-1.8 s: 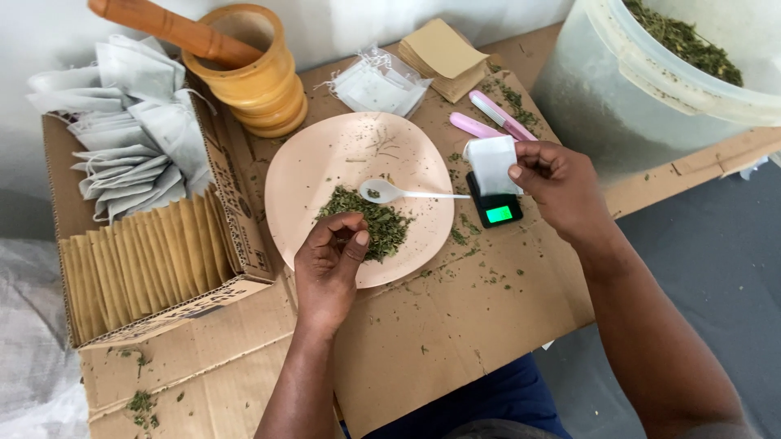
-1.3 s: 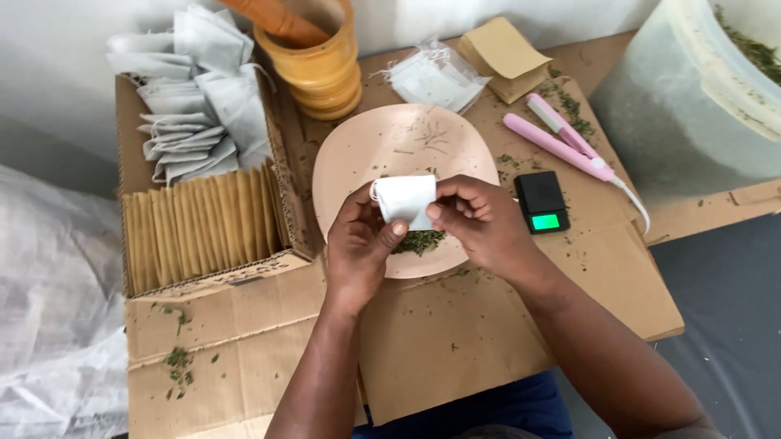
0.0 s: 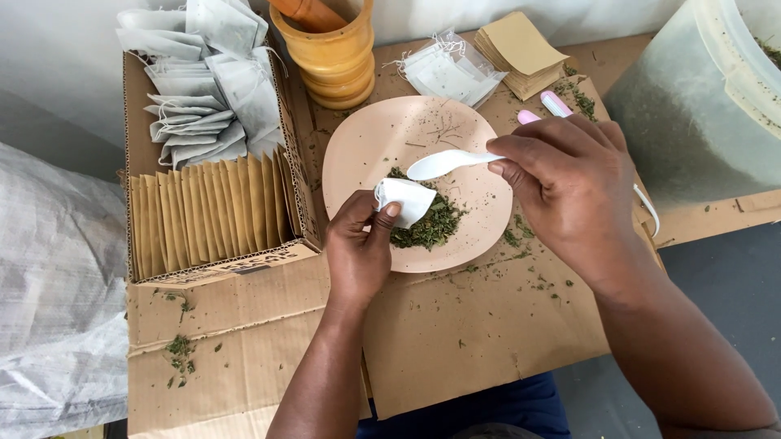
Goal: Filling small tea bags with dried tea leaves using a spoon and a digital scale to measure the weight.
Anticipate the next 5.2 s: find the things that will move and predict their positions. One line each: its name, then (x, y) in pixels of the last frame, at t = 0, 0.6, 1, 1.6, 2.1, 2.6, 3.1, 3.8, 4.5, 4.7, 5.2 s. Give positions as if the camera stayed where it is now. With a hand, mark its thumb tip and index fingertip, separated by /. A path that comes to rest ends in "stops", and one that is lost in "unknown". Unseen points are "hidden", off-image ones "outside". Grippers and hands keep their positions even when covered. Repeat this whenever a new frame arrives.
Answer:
white drawstring tea bag: (405, 200) (411, 202) (426, 200) (400, 190) (391, 194) (395, 196) (397, 198) (398, 198) (411, 202) (409, 203) (418, 206)
white plastic spoon: (456, 159) (448, 184) (457, 182) (477, 160) (447, 191) (458, 195) stops
left hand: (393, 204)/(393, 214) (402, 206)/(401, 181) (419, 224)/(405, 181) (397, 207)/(389, 183) (387, 198)/(386, 197) (394, 198)/(392, 197) (394, 201)/(394, 197) (397, 202)/(396, 198) (409, 208)/(409, 200) (410, 210)/(410, 200) (420, 212)/(418, 197)
right hand: (490, 155)/(493, 148) (475, 166)/(465, 171) (490, 170)/(474, 168) (508, 157)/(497, 152) (465, 202)/(464, 192) (593, 193)/(555, 183) (589, 194)/(557, 186) (595, 200)/(559, 183) (621, 218)/(578, 208) (621, 217)/(577, 210) (628, 219)/(585, 196)

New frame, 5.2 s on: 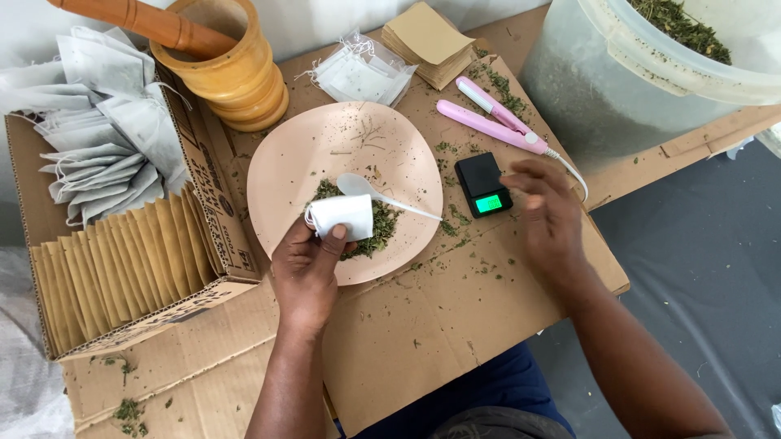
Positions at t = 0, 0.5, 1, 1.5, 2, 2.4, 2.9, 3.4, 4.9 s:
white drawstring tea bag: (340, 217) (382, 233) (486, 161) (481, 168) stops
left hand: (341, 224)/(338, 208) (385, 248)/(385, 225) (378, 245)/(372, 219) stops
right hand: (536, 193)/(500, 177) (403, 248)/(407, 197) (502, 179)/(514, 137) (504, 174)/(516, 141) (534, 165)/(535, 150) stops

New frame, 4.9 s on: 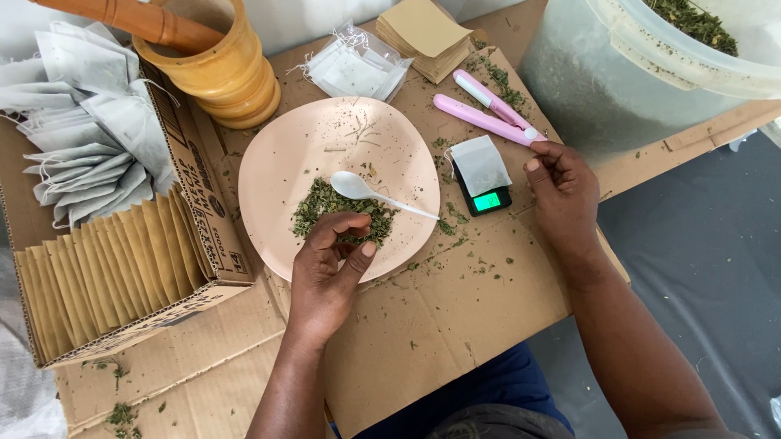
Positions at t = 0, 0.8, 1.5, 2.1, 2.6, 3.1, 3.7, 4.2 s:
white drawstring tea bag: (480, 165) (480, 165) (480, 164) (481, 164) (481, 164) (475, 160) (335, 206) (303, 218)
left hand: (370, 242)/(367, 218) (370, 241)/(368, 218) (367, 242)/(364, 218) (368, 240)/(364, 218) (368, 240)/(364, 218) (365, 238)/(362, 214) (310, 230)/(306, 202) (294, 217)/(292, 215)
right hand: (537, 159)/(536, 146) (532, 158)/(531, 144) (501, 138)/(495, 125) (501, 136)/(496, 123) (498, 137)/(494, 121) (486, 134)/(486, 111) (356, 189)/(351, 164) (369, 181)/(369, 167)

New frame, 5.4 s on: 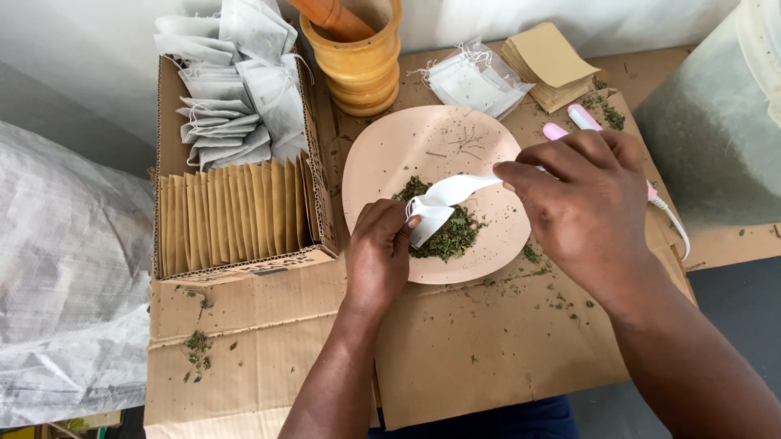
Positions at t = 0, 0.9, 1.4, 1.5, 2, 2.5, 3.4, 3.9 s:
white drawstring tea bag: (428, 219) (436, 207) (439, 208) (440, 208) (440, 208) (439, 206) (416, 197) (411, 206)
white plastic spoon: (471, 184) (473, 190) (480, 195) (482, 193) (482, 194) (484, 188) (509, 177) (485, 203)
left hand: (414, 215)/(411, 215) (432, 233)/(405, 184) (425, 229)/(407, 190) (425, 230)/(410, 192) (428, 231)/(414, 198) (424, 228)/(414, 198) (411, 219)/(390, 183) (407, 210)/(404, 199)
right hand: (514, 163)/(498, 170) (505, 169)/(492, 173) (498, 190)/(483, 184) (505, 194)/(488, 182) (500, 197)/(483, 184) (509, 188)/(496, 174) (534, 182)/(528, 167) (490, 209)/(483, 192)

